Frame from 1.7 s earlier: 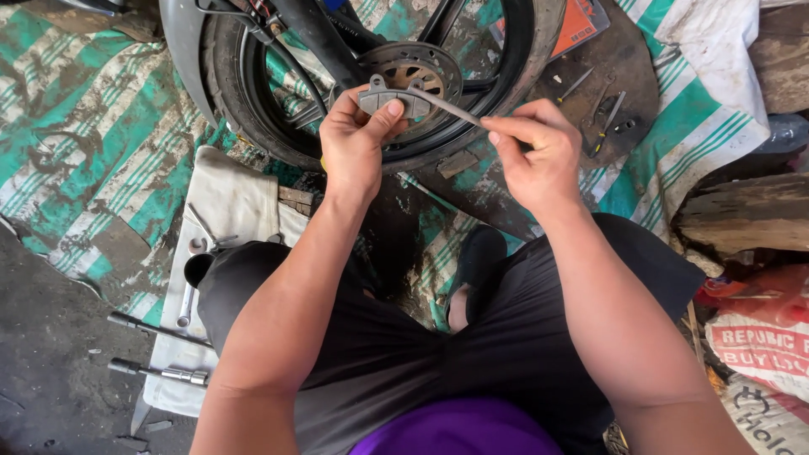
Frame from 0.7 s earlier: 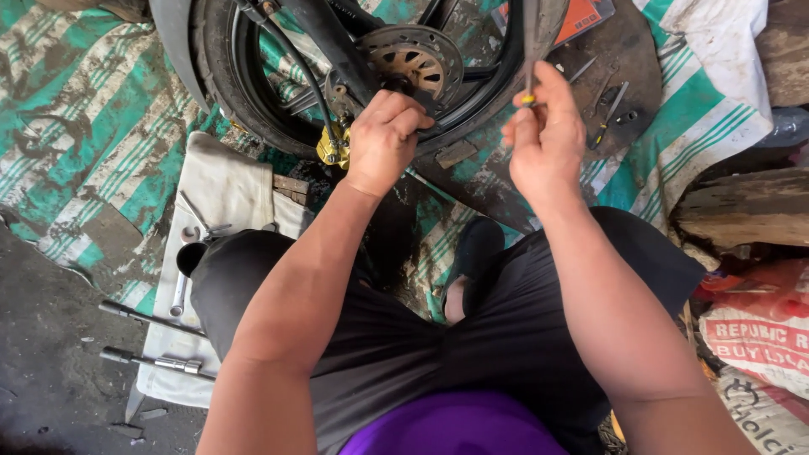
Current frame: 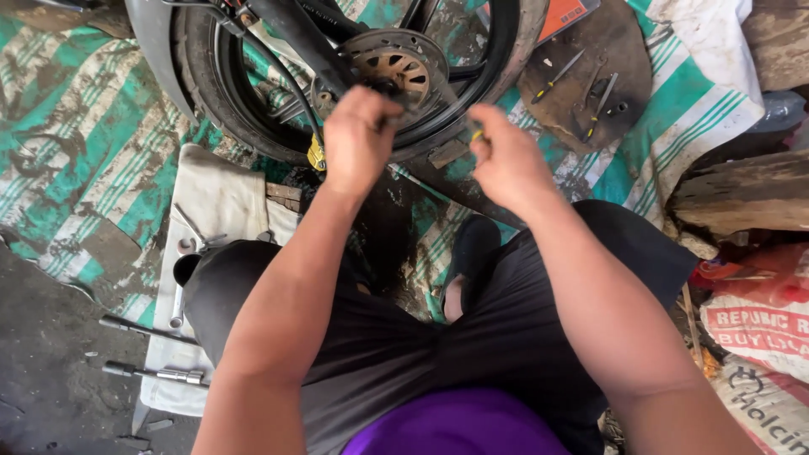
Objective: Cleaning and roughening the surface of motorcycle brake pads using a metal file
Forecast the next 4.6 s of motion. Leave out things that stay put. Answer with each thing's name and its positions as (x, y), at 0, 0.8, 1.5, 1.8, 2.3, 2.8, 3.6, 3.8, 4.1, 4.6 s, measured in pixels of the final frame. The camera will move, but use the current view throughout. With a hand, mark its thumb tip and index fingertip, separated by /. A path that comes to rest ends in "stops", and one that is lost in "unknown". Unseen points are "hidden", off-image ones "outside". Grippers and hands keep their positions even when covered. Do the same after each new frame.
metal file with yellow and black handle: (460, 111) (457, 109) (449, 123) (446, 126) (481, 73) (491, 86) (456, 102) (452, 101) (454, 102) (439, 104)
grey brake pad with one tab: hidden (266, 245) (292, 195) (309, 162) (352, 78) (432, 100) (434, 106) (432, 106) (433, 107) (450, 121)
left hand: (391, 117)/(394, 108) (254, 288)/(252, 285) (267, 234)/(265, 230) (272, 232)/(274, 232) (336, 82)/(331, 66) (417, 106)/(410, 91) (421, 100)/(417, 89) (419, 100)/(415, 88) (416, 98)/(413, 85) (435, 112)/(431, 99)
right hand: (489, 151)/(476, 116) (493, 145)/(469, 120) (489, 156)/(465, 133) (486, 160)/(466, 136) (511, 131)/(499, 92) (519, 125)/(513, 100) (503, 114)/(478, 105) (500, 113)/(475, 104) (501, 115)/(479, 103) (484, 116)/(461, 106)

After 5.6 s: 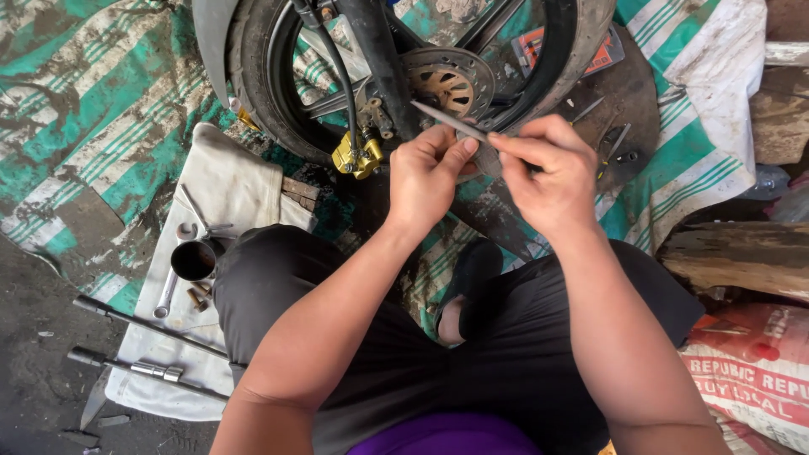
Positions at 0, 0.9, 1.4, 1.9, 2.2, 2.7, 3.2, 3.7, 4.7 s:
metal file with yellow and black handle: (468, 130) (465, 124) (465, 131) (482, 134) (473, 126) (495, 137) (481, 143) (460, 130) (479, 118)
grey brake pad with one tab: (475, 149) (474, 145) (463, 145) (453, 136) (461, 139) (452, 133) (451, 142) (464, 151) (429, 108)
left hand: (467, 140)/(466, 137) (465, 137)/(460, 123) (449, 134)/(448, 125) (444, 127)/(443, 114) (447, 127)/(446, 113) (438, 131)/(436, 109) (445, 133)/(443, 122) (451, 141)/(446, 130) (417, 107)/(411, 85)
right hand: (508, 148)/(494, 136) (506, 142)/(492, 132) (506, 150)/(493, 138) (516, 155)/(502, 140) (513, 146)/(501, 133) (530, 166)/(523, 149) (510, 158)/(499, 147) (503, 157)/(493, 139) (516, 151)/(511, 130)

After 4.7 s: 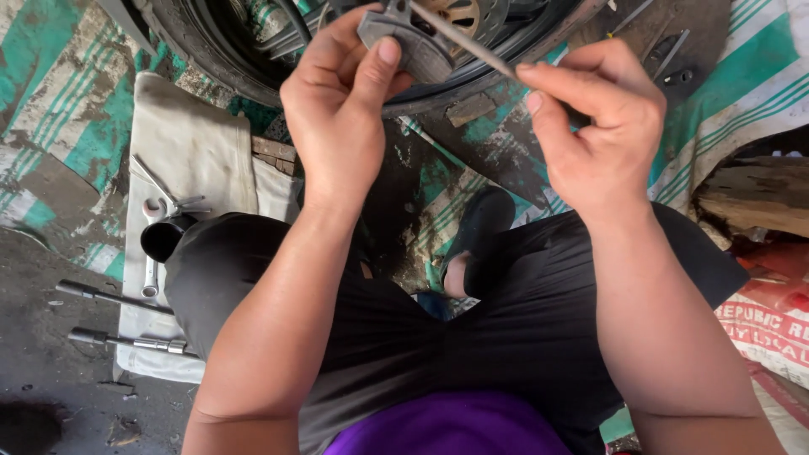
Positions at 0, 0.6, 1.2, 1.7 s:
metal file with yellow and black handle: (483, 53) (462, 62) (499, 34) (474, 114)
grey brake pad with one tab: (407, 47) (447, 75) (424, 75) hidden
left hand: (389, 47)/(379, 12) (433, 72)/(429, 45) (428, 81)/(432, 61) (427, 109)/(440, 107)
right hand: (535, 98)/(528, 69) (509, 90)/(493, 71) (535, 90)/(524, 57) (515, 146)/(500, 108)

